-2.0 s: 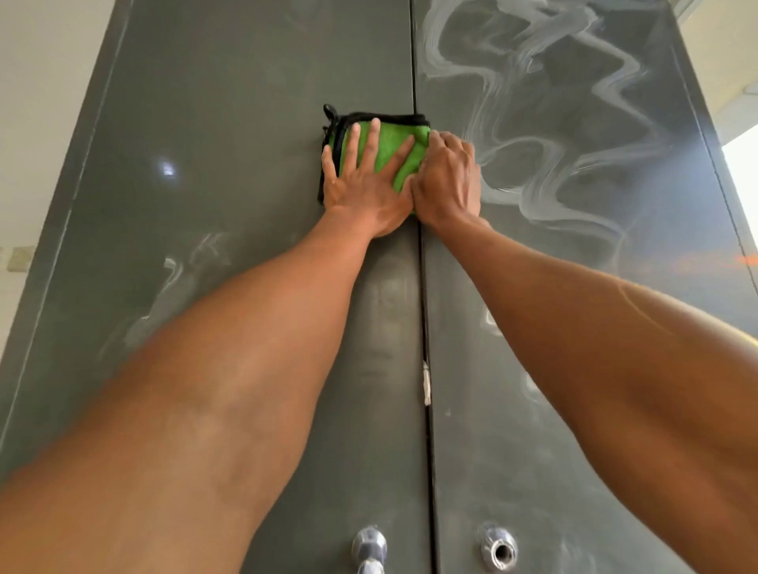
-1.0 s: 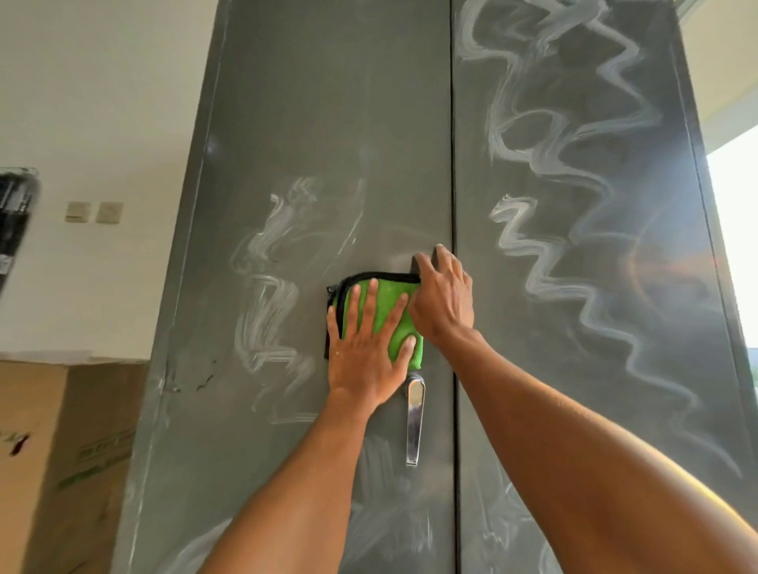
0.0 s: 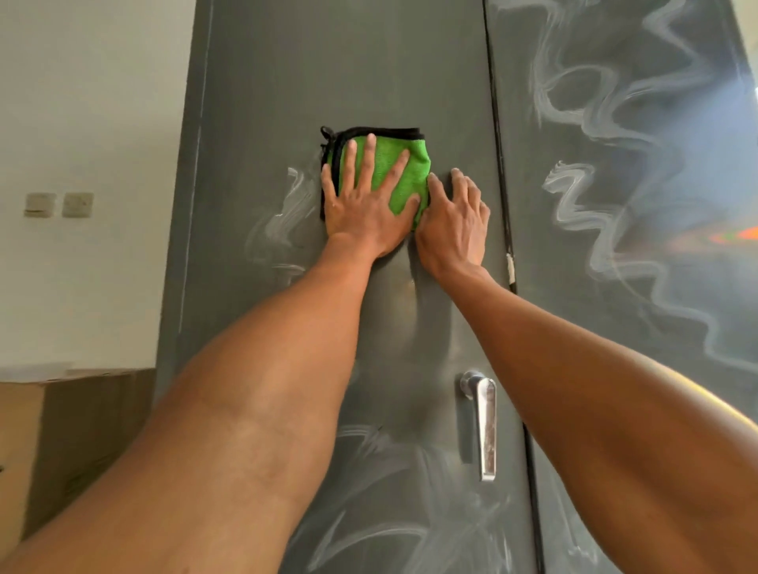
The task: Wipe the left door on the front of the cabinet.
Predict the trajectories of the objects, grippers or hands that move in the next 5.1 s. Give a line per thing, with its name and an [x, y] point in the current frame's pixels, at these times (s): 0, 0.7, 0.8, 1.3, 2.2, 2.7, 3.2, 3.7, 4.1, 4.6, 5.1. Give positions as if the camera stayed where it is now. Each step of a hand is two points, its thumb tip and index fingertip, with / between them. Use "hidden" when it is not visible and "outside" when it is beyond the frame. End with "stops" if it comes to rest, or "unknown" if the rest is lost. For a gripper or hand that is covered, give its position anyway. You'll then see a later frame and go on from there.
green microfiber cloth with black trim: [377, 175] [337, 329] [339, 281] [332, 170] [250, 180] [286, 192] [307, 336] [299, 296] [269, 176] [340, 144] [319, 179]
left hand: [415, 196]/[401, 150] [376, 341]/[362, 288] [375, 301]/[363, 250] [369, 192]/[357, 146] [290, 196]/[273, 148] [332, 219]/[316, 170] [302, 368]/[284, 303] [226, 285]/[213, 236] [245, 222]/[216, 181] [259, 204]/[229, 161] [256, 211]/[229, 173]
right hand: [429, 202]/[437, 177] [411, 270]/[405, 249] [419, 260]/[409, 236] [384, 212]/[390, 184] [328, 218]/[336, 182] [353, 194]/[347, 175] [327, 297]/[319, 298] [264, 308]/[288, 253] [249, 192]/[252, 154] [321, 152]/[327, 120] [287, 203]/[300, 163]

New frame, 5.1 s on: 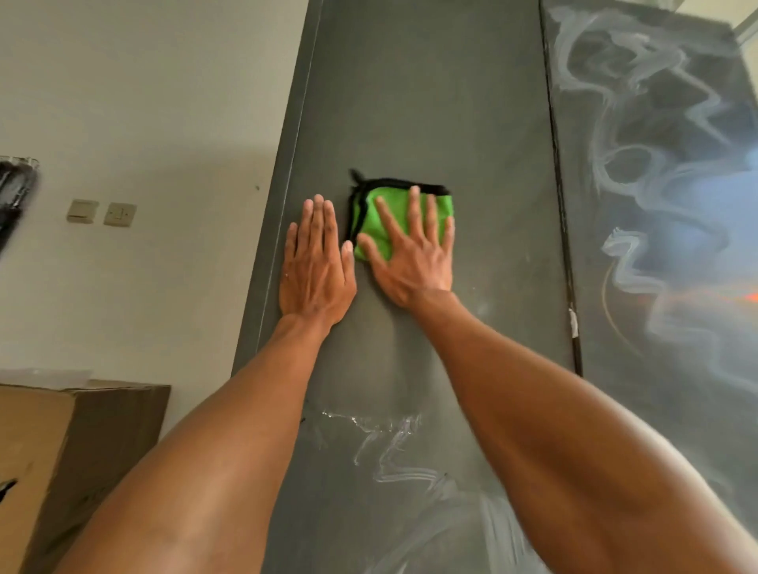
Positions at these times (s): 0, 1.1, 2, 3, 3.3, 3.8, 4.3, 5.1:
green microfiber cloth with black trim: [403, 220] [523, 321] [278, 356] [240, 498] [349, 388] [437, 435] [486, 500] outside
left hand: [342, 244]/[320, 206] [314, 367]/[302, 317] [252, 456]/[241, 416] outside/[212, 551] [250, 556]/[242, 492] [287, 563]/[271, 497] outside/[318, 525] outside
right hand: [371, 239]/[385, 204] [492, 338]/[526, 320] [280, 404]/[263, 358] [246, 553]/[232, 491] [331, 425]/[334, 371] [417, 474]/[442, 425] [458, 535]/[479, 476] outside

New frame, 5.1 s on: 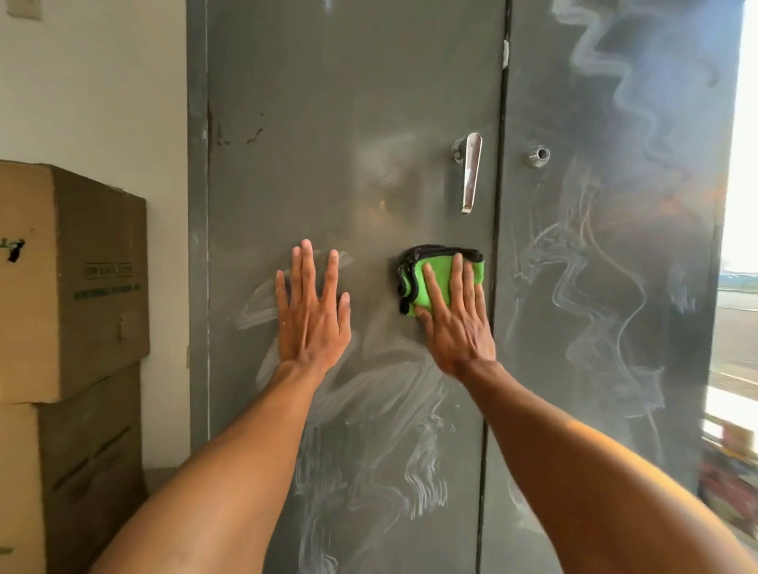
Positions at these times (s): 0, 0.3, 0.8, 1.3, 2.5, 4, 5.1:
green microfiber cloth with black trim: [441, 281] [457, 260] [452, 302] [445, 352] [431, 376] [369, 289] [268, 287]
left hand: [339, 294]/[326, 253] [346, 310]/[340, 269] [340, 352]/[327, 311] [347, 369]/[334, 328] [352, 380]/[340, 330] [294, 390]/[262, 327] [257, 371]/[210, 326]
right hand: [426, 309]/[435, 265] [433, 305]/[448, 268] [428, 330]/[447, 293] [419, 381]/[439, 341] [409, 404]/[427, 363] [335, 310]/[370, 275] [293, 322]/[284, 267]

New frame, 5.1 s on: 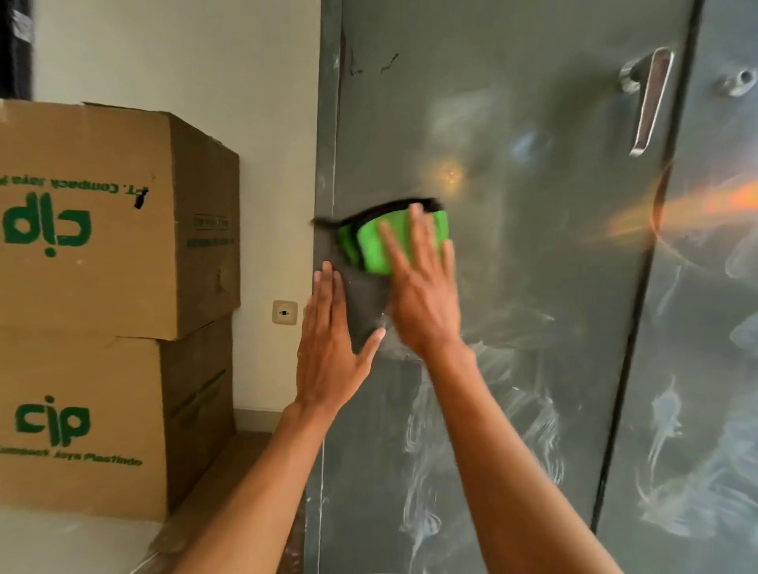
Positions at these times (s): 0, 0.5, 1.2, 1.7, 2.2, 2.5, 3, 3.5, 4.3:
green microfiber cloth with black trim: [392, 237] [340, 253] [328, 196] [362, 317] [401, 385] [428, 289] [460, 265] [483, 288] [525, 329]
left hand: [377, 324]/[333, 274] [336, 335]/[317, 295] [334, 328]/[322, 290] [324, 374]/[335, 350] [345, 366]/[349, 331] [370, 352]/[368, 319] [398, 358]/[391, 320] [425, 363]/[416, 324] [467, 392]/[455, 354]
right hand: [414, 276]/[411, 215] [349, 300]/[337, 239] [348, 229]/[329, 179] [385, 349]/[360, 304] [408, 402]/[388, 355] [420, 325]/[423, 275] [449, 314]/[456, 259] [467, 327]/[481, 275] [515, 365]/[528, 316]

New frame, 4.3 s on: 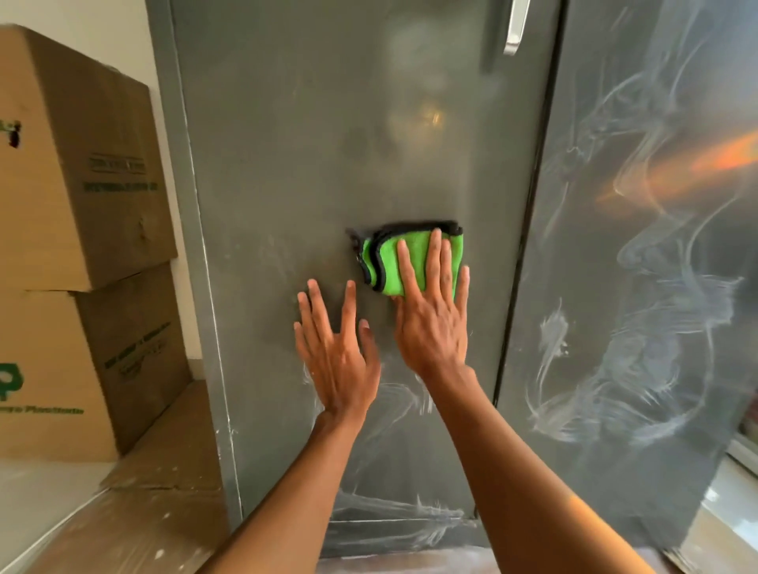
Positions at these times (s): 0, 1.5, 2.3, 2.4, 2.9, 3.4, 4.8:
green microfiber cloth with black trim: [412, 258] [463, 409] [446, 459] [447, 438] [431, 519] [433, 534] [397, 536]
left hand: [357, 324]/[345, 286] [414, 421]/[421, 370] [392, 473]/[407, 411] [390, 461]/[399, 400] [377, 547]/[395, 479] [383, 563]/[393, 489] [394, 501]/[386, 521]
right hand: [405, 295]/[411, 243] [479, 448]/[458, 401] [456, 494]/[444, 440] [451, 475]/[445, 425] [455, 563]/[422, 508] outside/[425, 524] [410, 546]/[392, 516]

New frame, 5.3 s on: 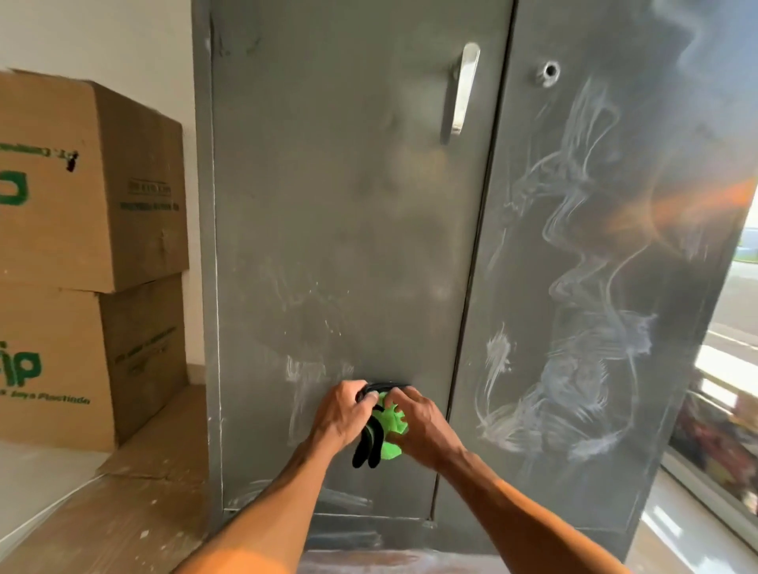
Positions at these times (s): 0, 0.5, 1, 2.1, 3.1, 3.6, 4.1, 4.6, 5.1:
green microfiber cloth with black trim: [381, 424] [378, 399] [366, 374] [331, 324] [270, 287] [292, 288] [353, 376] [346, 377] [354, 390]
left hand: [375, 390]/[365, 406] [349, 373]/[367, 375] [343, 364]/[345, 374] [350, 336]/[314, 319] [301, 310]/[264, 276] [315, 306]/[288, 268] [352, 403]/[372, 364] [353, 407]/[366, 373] [365, 413]/[374, 378]
right hand: [386, 436]/[385, 407] [358, 378]/[375, 367] [377, 350]/[362, 344] [351, 306]/[359, 305] [362, 316]/[378, 293] [362, 330]/[377, 295] [409, 350]/[397, 296] [401, 369]/[385, 321] [406, 368]/[400, 328]

